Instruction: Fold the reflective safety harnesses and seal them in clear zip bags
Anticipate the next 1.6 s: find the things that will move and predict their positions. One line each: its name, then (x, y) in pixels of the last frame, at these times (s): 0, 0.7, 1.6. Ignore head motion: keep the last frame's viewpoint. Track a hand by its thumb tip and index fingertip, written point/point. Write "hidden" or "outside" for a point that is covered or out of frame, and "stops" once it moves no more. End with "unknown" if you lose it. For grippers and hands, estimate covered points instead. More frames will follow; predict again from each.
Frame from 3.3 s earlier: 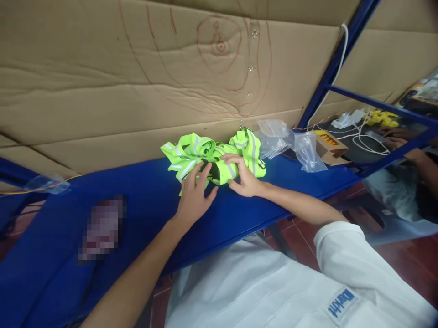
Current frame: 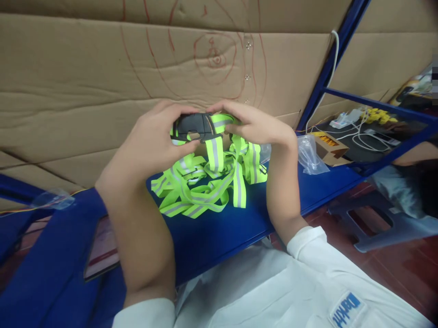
neon green reflective harness with black buckle: (207, 164) (205, 168) (208, 173)
left hand: (204, 142)/(202, 116) (211, 142)/(201, 123) (206, 142)/(200, 135)
right hand: (227, 128)/(204, 115) (212, 136)/(195, 112) (213, 141)/(196, 126)

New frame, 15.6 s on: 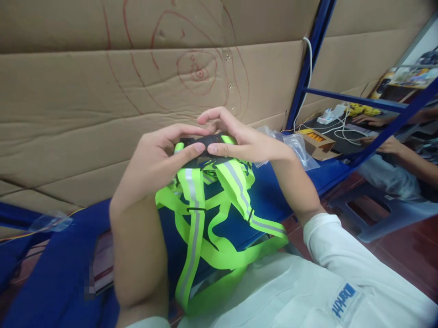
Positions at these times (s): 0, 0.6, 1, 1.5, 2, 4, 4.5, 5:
neon green reflective harness with black buckle: (212, 200) (211, 192) (217, 185) (209, 191) (220, 182) (222, 172) stops
left hand: (209, 143)/(209, 134) (182, 117)/(179, 104) (225, 152)/(209, 116) (190, 133)/(184, 137) (214, 147)/(212, 142) (224, 146)/(222, 139) (226, 146)/(222, 138) (226, 156)/(222, 144)
right hand: (207, 152)/(200, 131) (207, 130)/(203, 114) (229, 74)/(209, 98) (197, 157)/(193, 145) (203, 106)/(207, 137) unknown

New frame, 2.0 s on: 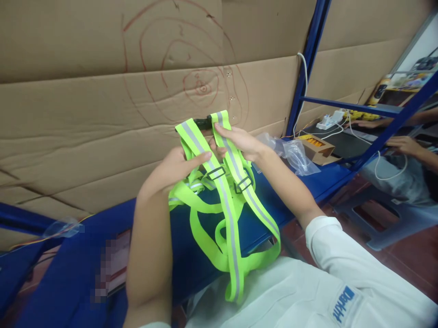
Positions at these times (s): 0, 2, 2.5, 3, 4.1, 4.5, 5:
neon green reflective harness with black buckle: (222, 187) (225, 177) (225, 177) (224, 179) (224, 172) (214, 167) (215, 182)
left hand: (217, 154)/(214, 150) (226, 153)/(224, 146) (228, 153)/(224, 146) (227, 162)/(224, 151) (234, 161)/(231, 152) (229, 161)/(225, 147) (225, 177)/(222, 159)

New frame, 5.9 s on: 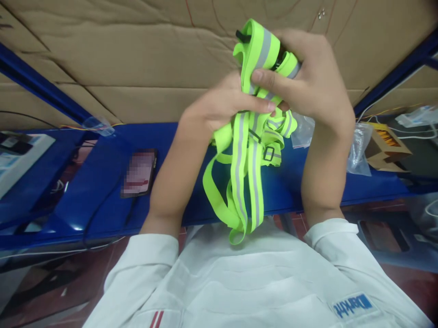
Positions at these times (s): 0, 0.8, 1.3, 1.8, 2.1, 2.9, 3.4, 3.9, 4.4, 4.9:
neon green reflective harness with black buckle: (253, 114) (252, 121) (261, 105) (279, 98) (303, 82) (306, 63) (315, 52) (313, 68) (282, 75) (270, 108)
left hand: (279, 109)/(280, 96) (289, 123)/(267, 127) (290, 120)/(284, 114) (289, 106)/(289, 89) (270, 58)/(259, 70) (273, 85)/(264, 53) (242, 90)/(236, 86) unknown
right hand: (251, 79)/(252, 63) (256, 44)/(260, 61) (263, 59)/(269, 67) (312, 12)/(313, 56) outside/(348, 53) outside/(348, 42) outside/(372, 36) outside/(349, 41) (307, 14)/(308, 55) (271, 47)/(272, 65)

